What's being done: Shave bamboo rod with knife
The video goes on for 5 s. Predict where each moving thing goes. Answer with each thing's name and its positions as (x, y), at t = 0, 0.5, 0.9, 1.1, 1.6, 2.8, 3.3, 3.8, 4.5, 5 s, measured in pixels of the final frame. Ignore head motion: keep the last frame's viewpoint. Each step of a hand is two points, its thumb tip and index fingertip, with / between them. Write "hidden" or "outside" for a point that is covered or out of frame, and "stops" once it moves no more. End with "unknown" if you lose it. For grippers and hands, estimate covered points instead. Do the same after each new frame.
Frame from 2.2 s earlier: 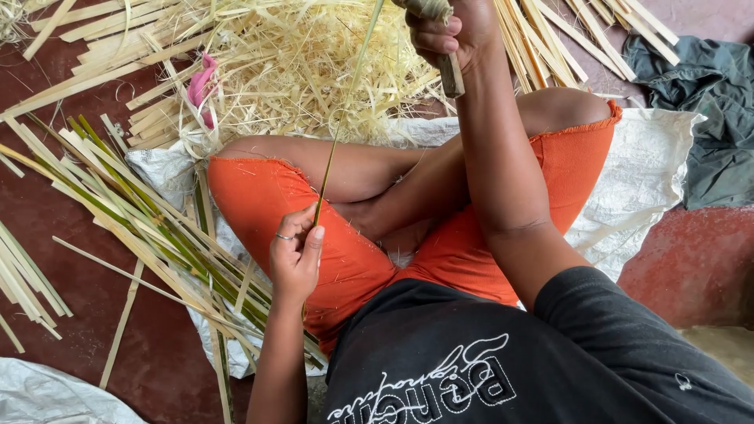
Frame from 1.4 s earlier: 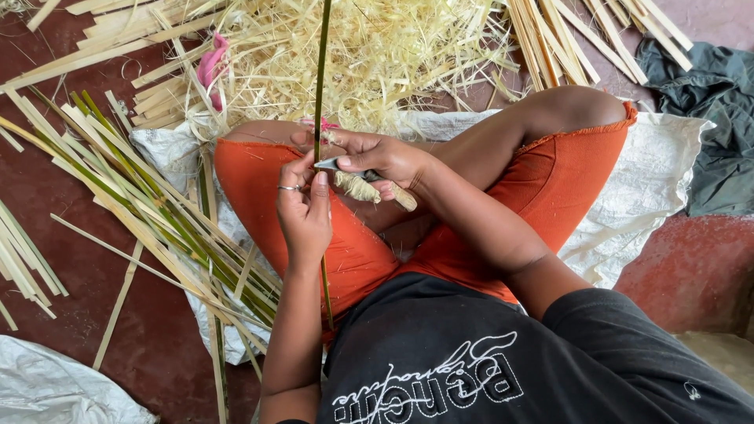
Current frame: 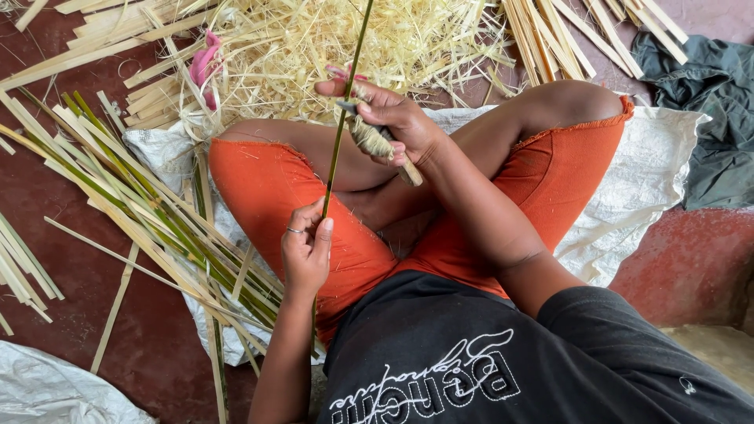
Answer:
knife with wrapped handle: (377, 139) (402, 99) (444, 60) (432, 57) (367, 169) (358, 192) (372, 158) (371, 158) (396, 118) (447, 59)
thin green bamboo strip: (333, 167) (344, 157) (347, 149) (295, 163) (97, 122) (319, 148) (336, 153) (333, 156) (349, 156) (360, 140)
left hand: (329, 221)/(325, 204) (327, 238)/(322, 219) (309, 250)/(308, 233) (287, 233)/(297, 230) (41, 147)/(8, 143) (311, 173)/(329, 173) (327, 187)/(342, 201) (321, 206)/(334, 221) (327, 224)/(334, 242) (303, 251)/(310, 267)
right hand: (360, 114)/(327, 79) (397, 62)/(368, 28) (452, 13)/(424, 17) (431, 11)/(433, 20) (350, 159)/(320, 153) (320, 164)/(295, 148) (353, 129)/(316, 115) (350, 127)/(336, 121) (383, 79)/(345, 59) (443, 6)/(438, 19)

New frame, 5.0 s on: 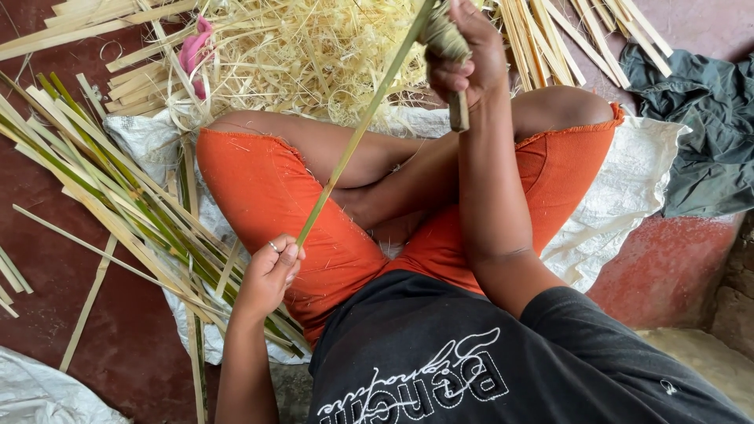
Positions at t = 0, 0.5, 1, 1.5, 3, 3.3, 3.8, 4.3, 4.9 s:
knife with wrapped handle: (450, 57) (338, 182) (342, 169) (361, 137) (441, 67) (489, 54) (364, 143) (354, 158) (346, 163)
thin green bamboo strip: (357, 135) (295, 154) (306, 133) (321, 126) (342, 131) (272, 148) (319, 172) (316, 125) (314, 119)
left hand: (295, 247)/(302, 263) (294, 186)/(300, 184) (297, 169)/(301, 165) (306, 187)/(304, 175) (275, 239)/(275, 232) (239, 256)/(238, 252) (321, 193)/(328, 185) (308, 140)/(321, 150) (310, 146)/(322, 153)
right hand: (449, 2)/(444, 15) (318, 159)/(301, 146) (319, 148)/(296, 138) (340, 114)/(308, 89) (434, 25)/(437, 24) outside (339, 117)/(310, 100) (324, 127)/(315, 130) (322, 128)/(322, 138)

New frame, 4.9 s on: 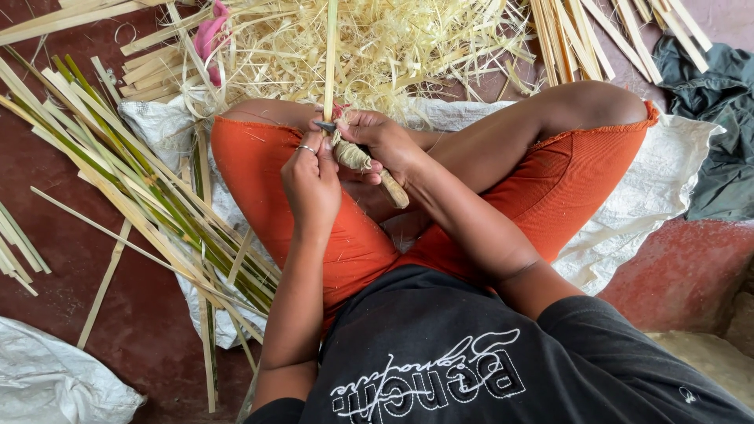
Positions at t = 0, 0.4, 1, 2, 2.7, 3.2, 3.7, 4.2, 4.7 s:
knife with wrapped handle: (359, 159) (378, 146) (390, 116) (363, 171) (393, 133) (469, 16) outside outside outside
thin green bamboo strip: (328, 112) (346, 98) (350, 100) (339, 57) (301, 72) (331, 88) hidden hidden hidden
left hand: (323, 140)/(335, 148) (331, 153)/(341, 164) (330, 180)/(334, 194) (309, 161)/(322, 172) (291, 198)/(302, 207) (286, 211)/(294, 213) unknown
right hand: (336, 122)/(336, 133) (351, 106)/(336, 111) (374, 73)/(348, 53) (333, 134)/(342, 134) (391, 82)/(375, 74) outside outside outside outside

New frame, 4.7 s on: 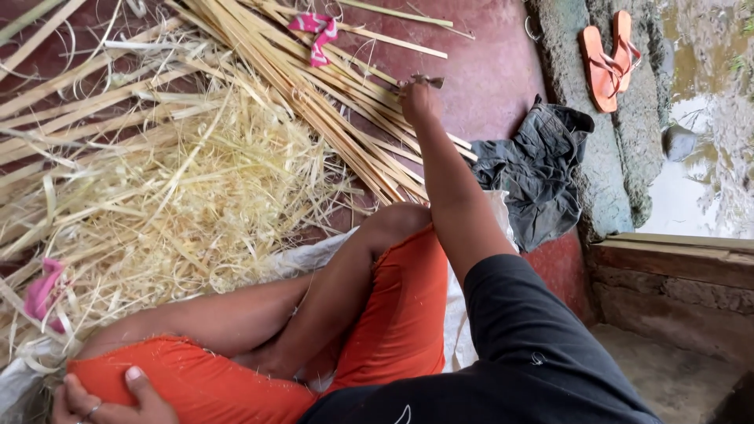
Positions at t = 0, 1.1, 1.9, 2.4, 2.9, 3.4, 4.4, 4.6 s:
knife with wrapped handle: (424, 82) (425, 77) (439, 149) (291, 294) (307, 303) (295, 304) (290, 359) (289, 356)
thin green bamboo strip: (342, 54) (351, 59) (348, 80) (234, 210) (156, 231) (154, 267) (183, 301) (197, 307)
pink and white cloth strip: (317, 29) (317, 29) (318, 64) (210, 99) (93, 270) stops
left hand: (134, 368)/(68, 379) (134, 361)/(69, 367) (137, 356)/(74, 363) (238, 335)/(212, 305) (178, 293)/(164, 281) (214, 309)/(212, 298) (184, 341)/(173, 311) (198, 347)/(184, 319)
right hand: (404, 93)/(403, 97) (404, 87)/(404, 84) (413, 136)/(406, 145) (249, 291)/(271, 281) (268, 286)/(285, 278) (277, 294)/(270, 252) (284, 363)/(241, 322) (276, 355)/(234, 310)

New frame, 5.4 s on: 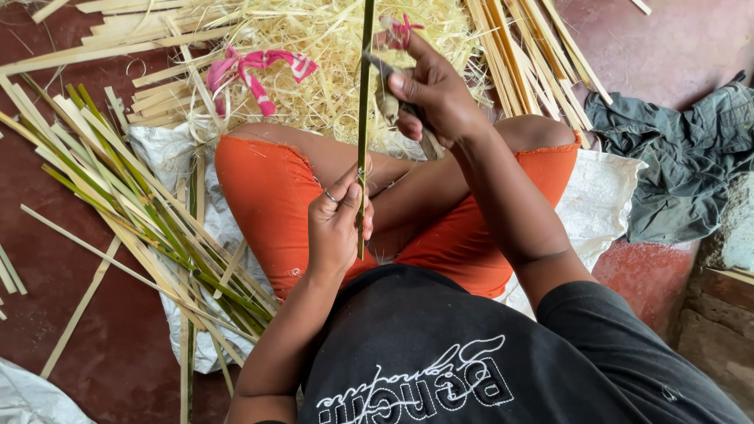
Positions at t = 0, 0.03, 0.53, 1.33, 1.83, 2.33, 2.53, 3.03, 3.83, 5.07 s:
knife with wrapped handle: (403, 100) (405, 93) (405, 74) (411, 66) (434, 51) (507, 21) (496, 18) (371, 186) (372, 179) (458, 56)
thin green bamboo strip: (363, 127) (363, 128) (358, 139) (351, 144) (361, 136) (370, 130) (364, 119) (304, 119) (341, 127) (369, 137)
left hand: (359, 187)/(363, 158) (359, 190)/(362, 162) (341, 223)/(349, 199) (325, 240)/(330, 221) (320, 253)/(327, 232) (311, 274)/(319, 247) (312, 247)/(326, 240) (306, 156)/(325, 169) (334, 170)/(353, 163) (326, 251)/(326, 237)
right hand: (389, 83)/(378, 35) (391, 75)/(379, 29) (396, 47)/(375, 19) (405, 37)/(394, 15) (429, 16)/outside outside outside (359, 175)/(342, 130) (362, 164)/(347, 120) (463, 10)/(451, 14)

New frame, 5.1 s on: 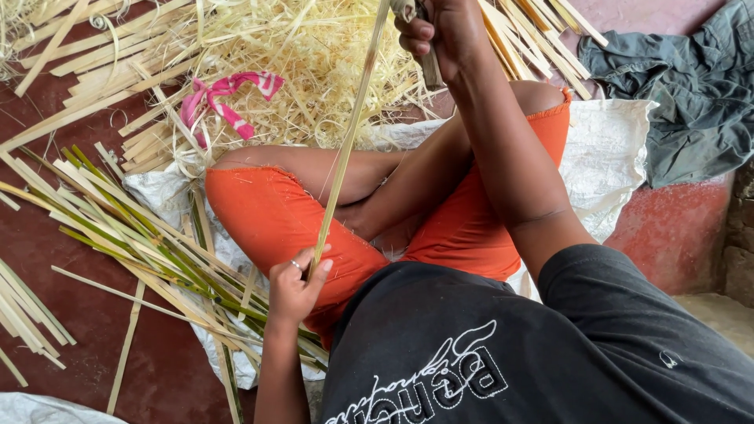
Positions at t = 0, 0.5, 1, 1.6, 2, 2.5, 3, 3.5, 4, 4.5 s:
knife with wrapped handle: (419, 38) (428, 24) (437, 11) (365, 166) (362, 164) (359, 167) (385, 94) (384, 92) (365, 139) (365, 119)
thin green bamboo strip: (349, 139) (332, 137) (306, 125) (325, 85) (322, 85) (328, 89) (351, 119) (351, 105) (328, 107) (332, 83)
left hand: (328, 262)/(327, 247) (302, 284)/(302, 273) (300, 256)/(299, 254) (323, 156)/(332, 168) (320, 156)/(332, 161) (318, 169)/(331, 175) (331, 236)/(339, 241) (341, 202)/(348, 213) (328, 127)/(329, 136) (330, 166)/(331, 167)

